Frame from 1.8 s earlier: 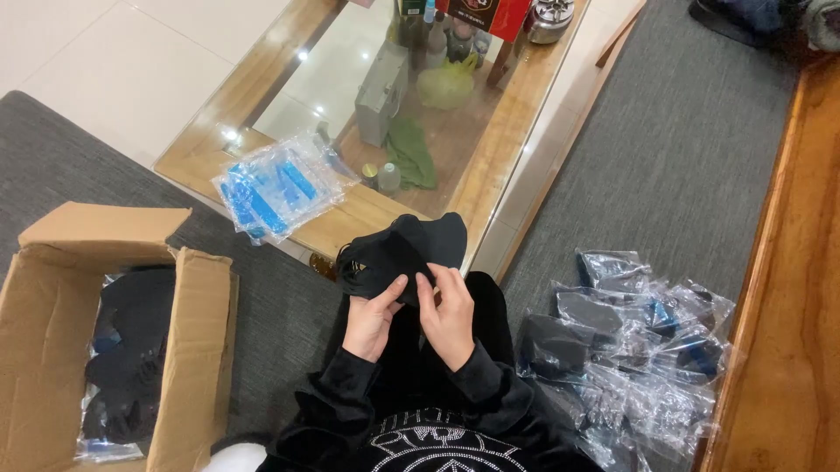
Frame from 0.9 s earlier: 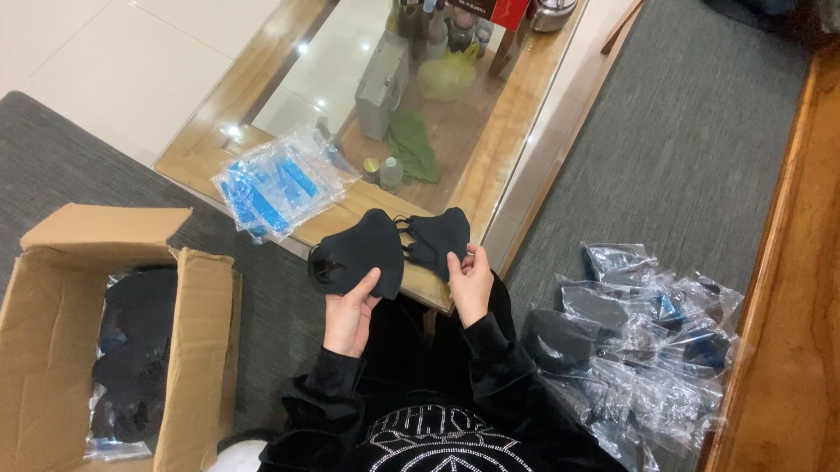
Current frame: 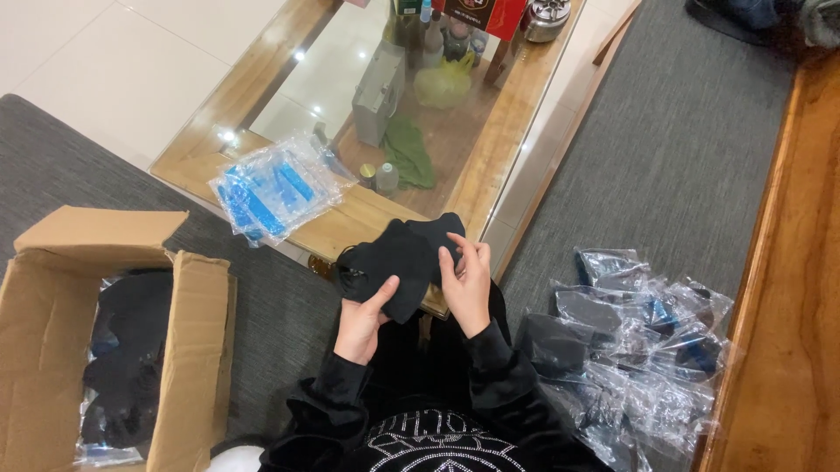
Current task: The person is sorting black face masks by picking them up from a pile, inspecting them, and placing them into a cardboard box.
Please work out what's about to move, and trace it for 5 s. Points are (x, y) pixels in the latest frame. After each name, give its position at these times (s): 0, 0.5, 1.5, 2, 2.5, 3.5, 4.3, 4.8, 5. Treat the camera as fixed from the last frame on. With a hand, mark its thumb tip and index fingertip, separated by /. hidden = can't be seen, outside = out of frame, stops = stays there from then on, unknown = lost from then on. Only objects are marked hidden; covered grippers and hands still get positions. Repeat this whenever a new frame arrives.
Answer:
stack of black face masks: (386, 269) (387, 282) (345, 263) (361, 262) (367, 262) (394, 289) (359, 274) (349, 265) (356, 266)
black face mask: hidden (404, 270) (431, 247) (433, 246) (433, 246) (431, 239) hidden hidden hidden
black face mask: hidden hidden hidden hidden hidden (405, 278) (418, 250) (431, 250) (432, 251)
left hand: (398, 280)/(379, 264) (412, 288)/(392, 269) (363, 269)/(345, 262) (375, 268)/(365, 262) (376, 265)/(361, 278) (412, 294)/(401, 281) (383, 275)/(367, 268) (357, 278)/(355, 271) (364, 278)/(364, 271)
right hand: (446, 249)/(450, 236) (422, 262)/(425, 256) (450, 264)/(453, 263) (444, 265)/(456, 248) (443, 266)/(454, 248) (427, 259)/(426, 256) (439, 260)/(436, 257) (446, 268)/(455, 259) (445, 271)/(457, 252)

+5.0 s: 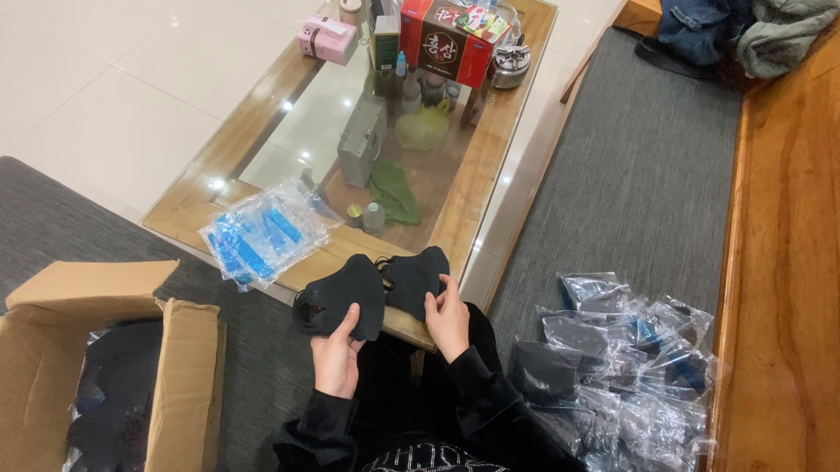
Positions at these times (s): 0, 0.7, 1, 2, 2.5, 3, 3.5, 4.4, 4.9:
stack of black face masks: (343, 299) (357, 301) (383, 316) (369, 311) (325, 300) (345, 302) (357, 303) (381, 315) (373, 312)
black face mask: hidden hidden hidden (394, 292) (411, 279) (416, 281) (420, 282) (421, 268) (421, 268)
left hand: (351, 311)/(351, 304) (361, 310)/(365, 305) (390, 324)/(390, 318) (383, 319)/(385, 313) (332, 311)/(333, 307) (349, 312)/(351, 307) (358, 311)/(365, 307) (388, 319)/(387, 311) (384, 318)/(381, 311)
right hand: (430, 298)/(441, 279) (431, 296)/(437, 278) (411, 291)/(413, 268) (413, 303)/(417, 293) (434, 283)/(435, 278) (429, 291)/(437, 280) (431, 290)/(442, 272) (411, 290)/(411, 269) (404, 302)/(411, 291)

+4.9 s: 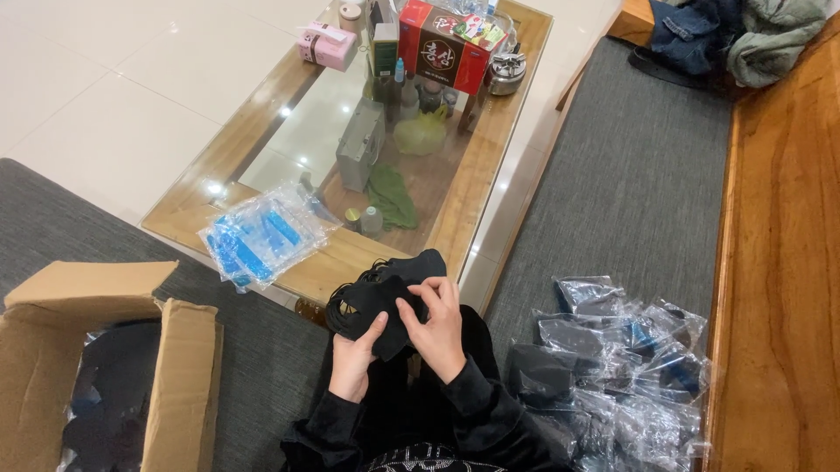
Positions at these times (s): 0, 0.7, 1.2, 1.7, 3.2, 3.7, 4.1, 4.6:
stack of black face masks: (370, 313) (353, 314) (323, 304) (347, 297) (380, 319) (355, 306) (344, 308) (331, 300)
black face mask: (386, 299) (380, 307) (412, 284) (415, 280) (415, 269) (415, 269) hidden hidden
black face mask: hidden hidden hidden hidden (391, 304) (376, 292) (389, 287) (407, 282)
left hand: (381, 319)/(378, 312) (375, 314)/(368, 303) (335, 309)/(327, 306) (348, 308)/(355, 303) (388, 329)/(388, 317) (372, 316)/(376, 312) (360, 315)/(363, 307) (337, 313)/(335, 305)
right hand: (402, 303)/(409, 293) (397, 312)/(396, 306) (429, 293)/(428, 296) (424, 297)/(431, 279) (410, 291)/(412, 281) (391, 323)/(396, 315) (409, 304)/(407, 293) (424, 299)/(432, 291)

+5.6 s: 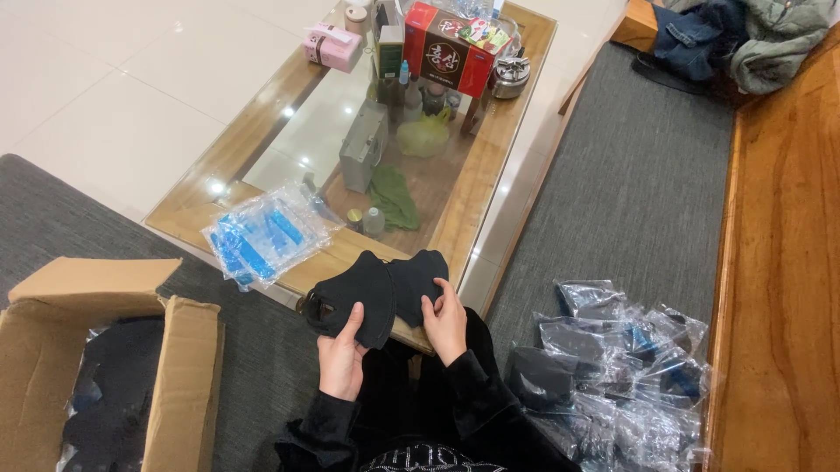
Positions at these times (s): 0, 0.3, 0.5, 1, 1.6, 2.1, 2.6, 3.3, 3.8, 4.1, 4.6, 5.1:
stack of black face masks: (353, 300) (355, 299) (364, 302) (385, 318) (360, 306) (325, 301) (337, 302) (347, 302) (351, 302) (373, 310) (375, 317) (355, 308)
black face mask: hidden hidden hidden (395, 304) (386, 291) (412, 275) (411, 283) (414, 283) (415, 283) (417, 270) stops
left hand: (356, 310)/(360, 303) (358, 309)/(363, 303) (367, 312)/(371, 305) (393, 326)/(392, 319) (373, 313)/(378, 310) (330, 311)/(330, 305) (343, 314)/(342, 306) (348, 311)/(352, 305) (353, 312)/(359, 308) (373, 317)/(378, 313) (382, 323)/(383, 321) (373, 315)/(378, 313)
right hand: (426, 301)/(436, 281) (430, 297)/(439, 281) (429, 286)/(428, 277) (411, 294)/(411, 285) (397, 325)/(404, 312) (429, 294)/(431, 289) (427, 300)/(436, 287) (424, 301)/(432, 282) (428, 297)/(434, 282) (412, 291)/(415, 267) (406, 298)/(411, 298) (395, 319)/(397, 313)

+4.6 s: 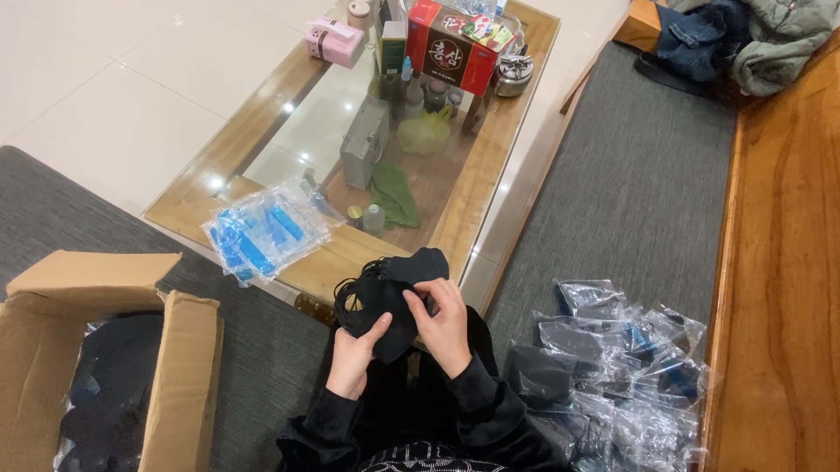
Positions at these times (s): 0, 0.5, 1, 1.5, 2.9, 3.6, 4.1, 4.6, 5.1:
stack of black face masks: (377, 313) (357, 304) (317, 298) (346, 298) (369, 302) (367, 307) (353, 304) (317, 293) (338, 293)
black face mask: (392, 300) (380, 291) (415, 275) (416, 279) (406, 265) (406, 265) (406, 265) hidden hidden
black face mask: hidden hidden hidden hidden hidden (383, 295) (372, 293) (412, 276) (409, 279)
left hand: (384, 319)/(385, 318) (375, 312)/(380, 310) (326, 301)/(314, 297) (350, 302)/(349, 298) (379, 307)/(369, 293) (381, 310)/(373, 296) (370, 306)/(374, 301) (328, 296)/(322, 305) (344, 299)/(350, 303)
right hand: (408, 296)/(413, 295) (397, 316)/(400, 310) (432, 289)/(436, 283) (432, 293)/(443, 273) (409, 279)/(409, 260) (409, 284)/(408, 278) (390, 310)/(390, 304) (434, 284)/(435, 282) (421, 293)/(431, 277)

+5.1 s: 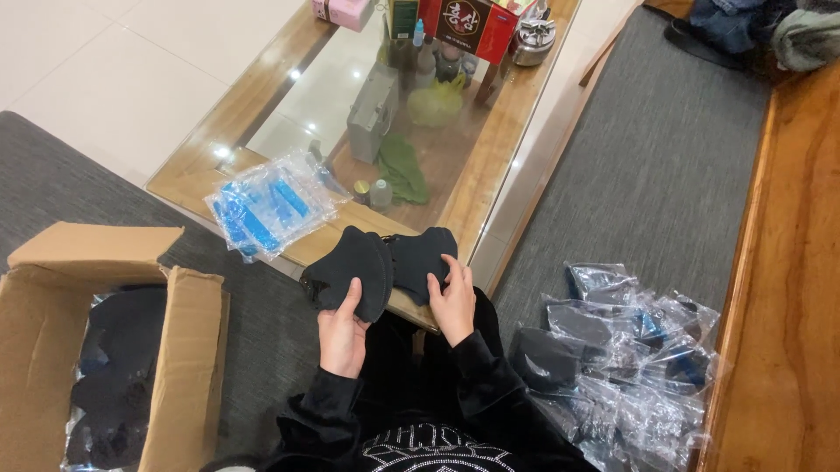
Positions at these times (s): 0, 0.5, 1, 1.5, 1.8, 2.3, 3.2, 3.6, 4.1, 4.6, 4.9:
stack of black face masks: (350, 274) (355, 272) (375, 276) (384, 289) (366, 282) (340, 275) (365, 290) (366, 319) (376, 341) (378, 360) (373, 327)
black face mask: hidden hidden hidden (396, 275) (389, 271) (418, 254) (425, 267) (425, 280) (418, 287) stops
left hand: (357, 280)/(362, 284) (364, 273)/(372, 281) (382, 279)/(369, 263) (398, 290)/(391, 277) (387, 286)/(384, 279) (347, 279)/(345, 280) (367, 302)/(377, 294) (366, 331)/(380, 325) (387, 349)/(385, 344) (390, 358)/(383, 341) (383, 330)/(379, 316)
right hand: (434, 275)/(445, 259) (433, 274)/(444, 258) (442, 253)/(433, 243) (420, 266)/(421, 258) (405, 287)/(408, 281) (443, 266)/(438, 263) (435, 286)/(445, 264) (439, 298)/(447, 275) (406, 351)/(416, 318) (402, 344)/(402, 331) (398, 346)/(408, 333)

